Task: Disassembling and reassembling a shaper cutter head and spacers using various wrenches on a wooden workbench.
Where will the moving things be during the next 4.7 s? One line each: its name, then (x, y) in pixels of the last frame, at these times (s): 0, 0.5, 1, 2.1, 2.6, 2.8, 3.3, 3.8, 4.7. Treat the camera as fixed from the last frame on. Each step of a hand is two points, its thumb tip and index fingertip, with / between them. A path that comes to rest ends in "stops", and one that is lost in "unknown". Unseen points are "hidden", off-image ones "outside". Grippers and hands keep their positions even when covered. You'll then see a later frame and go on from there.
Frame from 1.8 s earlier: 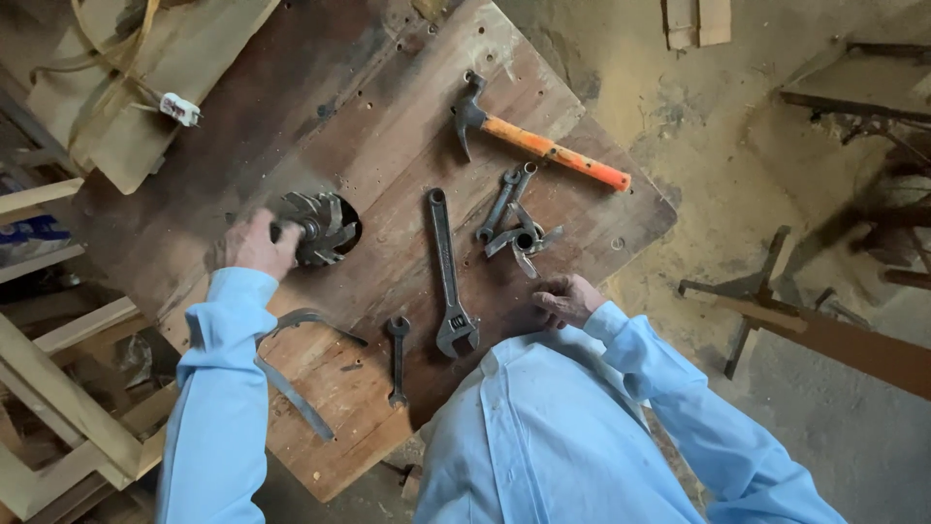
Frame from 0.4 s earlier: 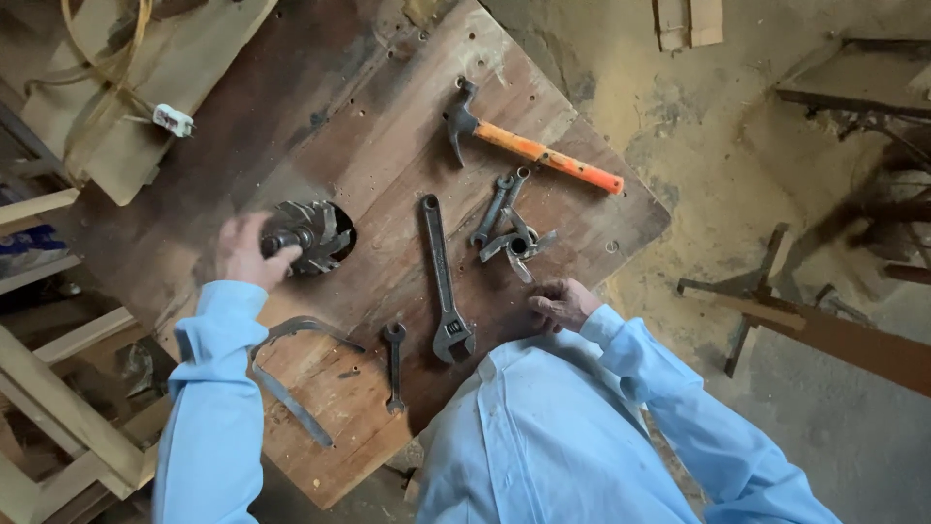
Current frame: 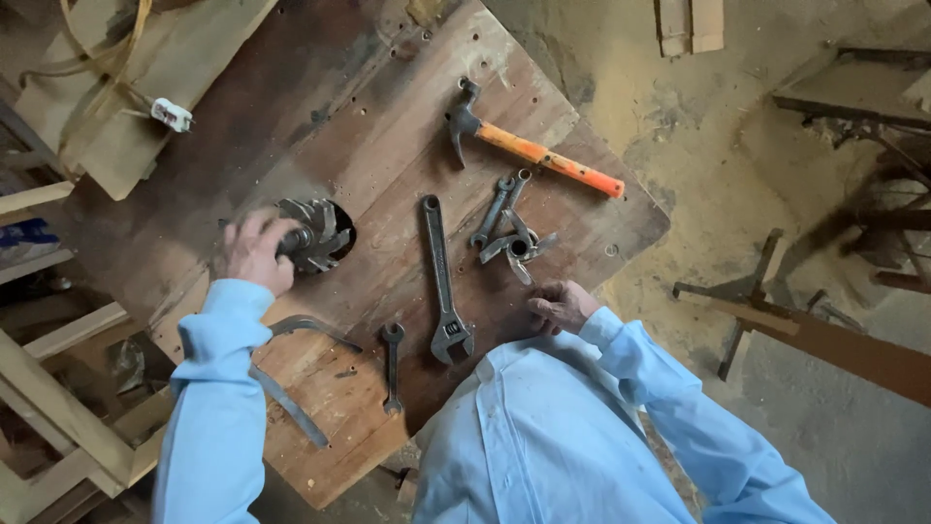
left hand: (286, 259)/(295, 230) (287, 259)/(288, 228) (291, 247)/(295, 226) (297, 244)/(281, 232) (298, 248)/(283, 226) (297, 242)/(280, 229) (299, 243)/(281, 229) (304, 243)/(273, 242) (302, 248)/(283, 232)

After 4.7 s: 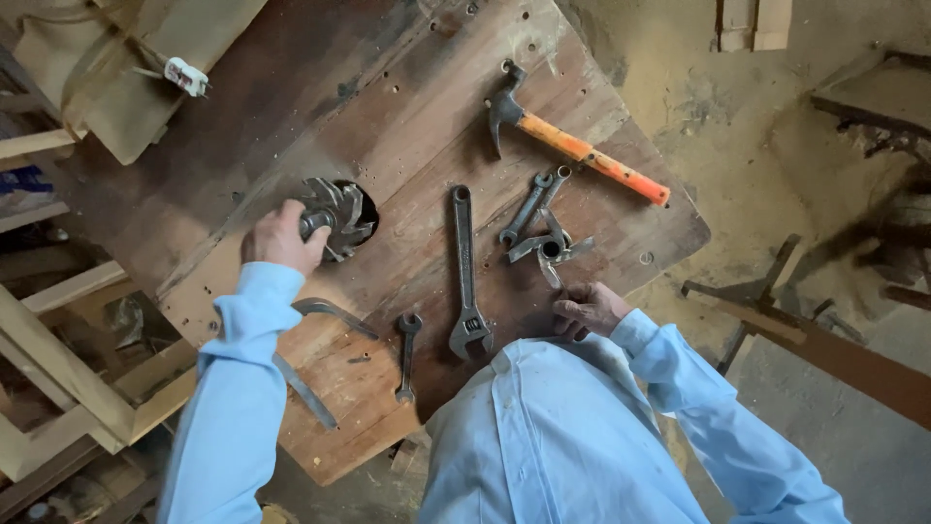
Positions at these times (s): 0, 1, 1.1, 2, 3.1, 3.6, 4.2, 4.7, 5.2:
large adjustable wrench: (465, 279) (472, 262) (468, 258) (384, 188) (372, 174) (375, 185) (371, 193) (366, 196) (359, 199)
dark open-end wrench: (407, 358) (422, 349) (417, 353) (382, 376) (385, 369) (375, 350) (376, 348) (355, 335) (324, 300)
left hand: (322, 233)/(303, 213) (427, 368)/(417, 359) (425, 369)/(417, 361) (385, 397)/(389, 387) (386, 390)/(386, 384) (378, 365)/(380, 363) (380, 367)/(381, 360) (358, 355)/(363, 349) (328, 318)/(333, 321)
right hand: (550, 306)/(555, 314) (462, 292)/(456, 288) (485, 285)/(453, 286) (355, 213)/(394, 200) (342, 199)/(366, 186) (344, 214)/(373, 200) (338, 214)/(344, 206) (338, 219)/(343, 214) (328, 225)/(344, 215)

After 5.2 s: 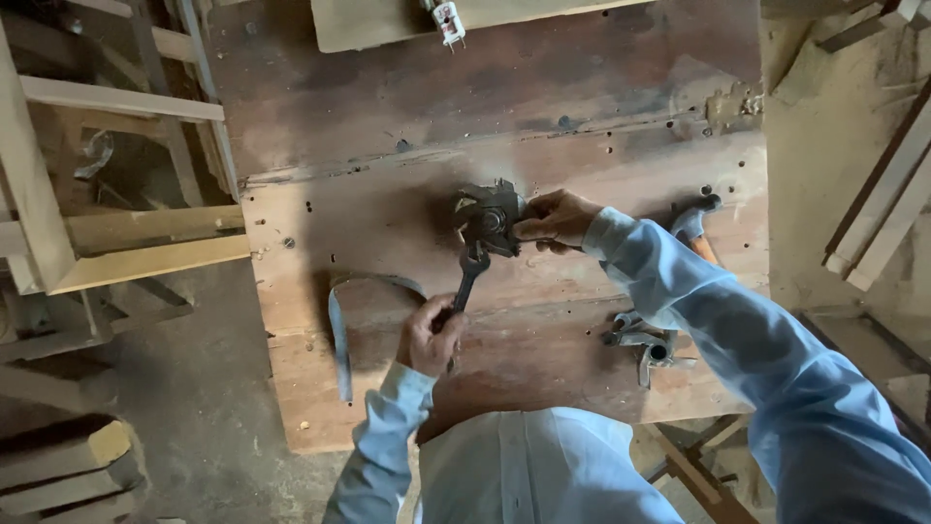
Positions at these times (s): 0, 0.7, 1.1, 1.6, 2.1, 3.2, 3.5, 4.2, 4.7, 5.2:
large adjustable wrench: (570, 231) (567, 229) (562, 244) (556, 278) (544, 285) (512, 315) (510, 309) (570, 396) (548, 386) (564, 398)
dark open-end wrench: (463, 293) (448, 235) (458, 245) (455, 256) (462, 236) (447, 236) (449, 244) (461, 388) (452, 387) (452, 387)
gray sandpaper strip: (336, 284) (336, 284) (336, 284) (336, 284) (336, 284) (336, 284) (336, 284) (336, 284) (371, 278) (371, 312)
left hand: (465, 313)/(462, 316) (441, 248)/(443, 231) (446, 261)/(443, 234) (446, 278)/(444, 287) (459, 250)/(444, 256) (445, 244)/(412, 253) (455, 254)/(406, 272) (464, 401)/(434, 411) (378, 287)/(373, 273) (366, 326)/(357, 320)
right hand: (513, 231)/(532, 232) (508, 231)/(529, 233) (505, 234)/(526, 241) (537, 291)/(552, 305) (553, 305)/(558, 329) (497, 348)/(508, 385) (496, 346)/(509, 388) (591, 444)/(613, 452) (573, 421)/(583, 393) (632, 379)/(655, 358)

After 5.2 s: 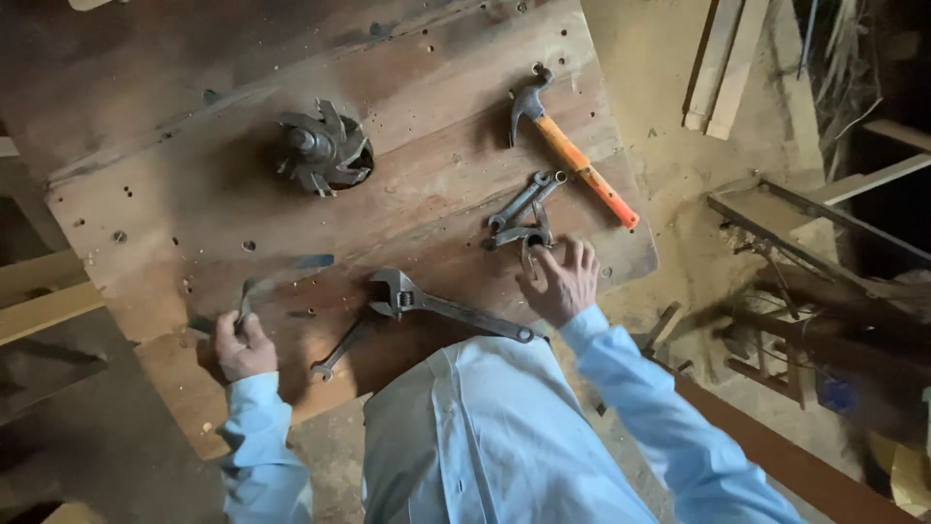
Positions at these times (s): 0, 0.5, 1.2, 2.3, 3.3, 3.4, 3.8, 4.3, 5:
gray sandpaper strip: (247, 294) (327, 305) (326, 281) (386, 282) (383, 262) (385, 262) (398, 264) (406, 269) (394, 269)
small winged cutter head: (532, 242) (528, 237) (532, 236) (426, 267) (419, 267) (417, 266) (427, 271) (427, 275) (422, 279)
left hand: (249, 311)/(235, 307) (320, 308)/(321, 295) (337, 297)/(351, 266) (406, 295)/(417, 286) (421, 288)/(411, 293) (412, 288)/(405, 292) (415, 287)/(411, 289) (424, 287)/(424, 279) (428, 310)/(433, 284)
right hand: (520, 279)/(533, 252) (533, 274)/(534, 252) (545, 257)/(540, 239) (433, 287)/(438, 281) (423, 282)/(418, 263) (419, 281)/(415, 261) (440, 293)/(443, 282) (429, 293)/(436, 289) (416, 292)/(414, 281)

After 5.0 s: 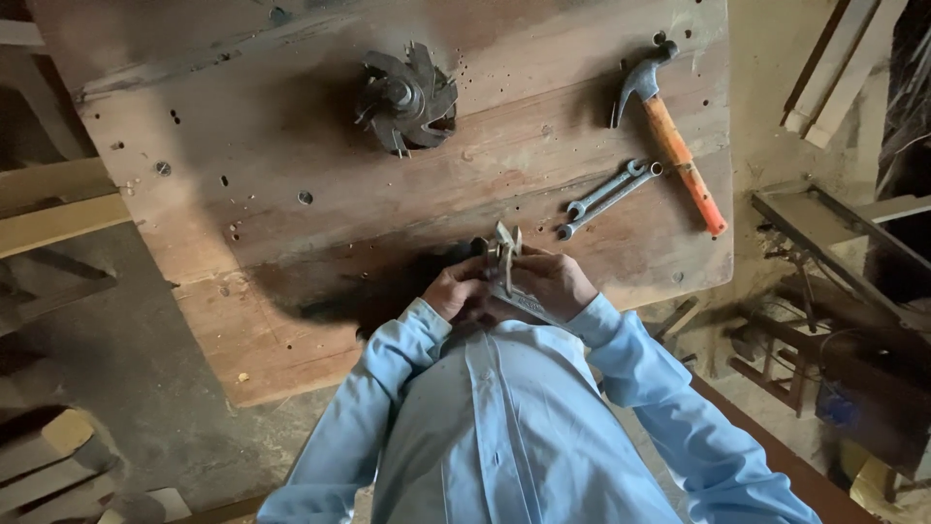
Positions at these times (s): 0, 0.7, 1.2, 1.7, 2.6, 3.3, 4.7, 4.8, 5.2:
gray sandpaper strip: (474, 247) (463, 241) (450, 242) (417, 264) (417, 264) (417, 264) (417, 264) (417, 264) (392, 280)
small winged cutter head: (502, 262) (494, 265) (487, 254) (491, 252) (493, 256) (487, 266) (499, 242) (498, 242) (508, 246)
left hand: (494, 291)/(501, 264) (499, 294)/(500, 277) (497, 284)/(487, 269) (505, 272)/(503, 250) (517, 280)/(485, 277) (510, 289)/(492, 264) (486, 270)/(491, 293) (477, 264)/(489, 284) (477, 246)/(469, 212)
right hand: (493, 275)/(489, 261) (500, 266)/(504, 260) (511, 258)/(507, 247) (523, 268)/(521, 266) (480, 294)/(482, 209) (498, 258)/(481, 215) (511, 215)/(505, 201) (505, 239)/(504, 208) (480, 276)/(493, 204)

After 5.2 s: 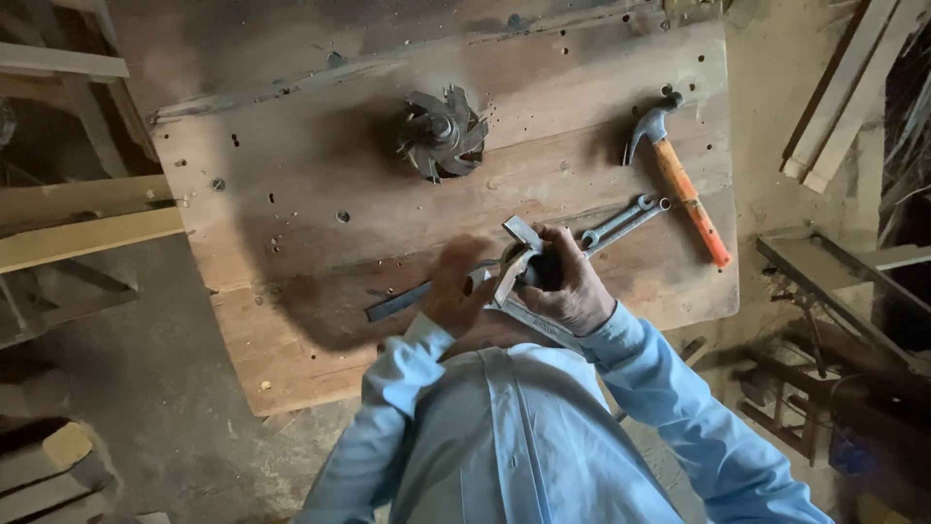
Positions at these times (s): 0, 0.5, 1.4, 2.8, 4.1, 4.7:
gray sandpaper strip: (426, 290) (507, 286) (500, 309) (535, 245) (445, 332) (192, 291)
small winged cutter head: (531, 265) (548, 232) (503, 306) (530, 239) (432, 347) (339, 301)
left hand: (502, 264)/(495, 234) (486, 297)/(490, 304) (500, 279)/(482, 288) (482, 263)/(480, 291) (434, 321)/(433, 329) (289, 304)/(303, 307)
right hand: (505, 292)/(519, 227) (525, 260)/(539, 203) (515, 332)/(486, 279) (514, 265)/(524, 200) (426, 303)/(431, 311) (348, 306)/(346, 289)

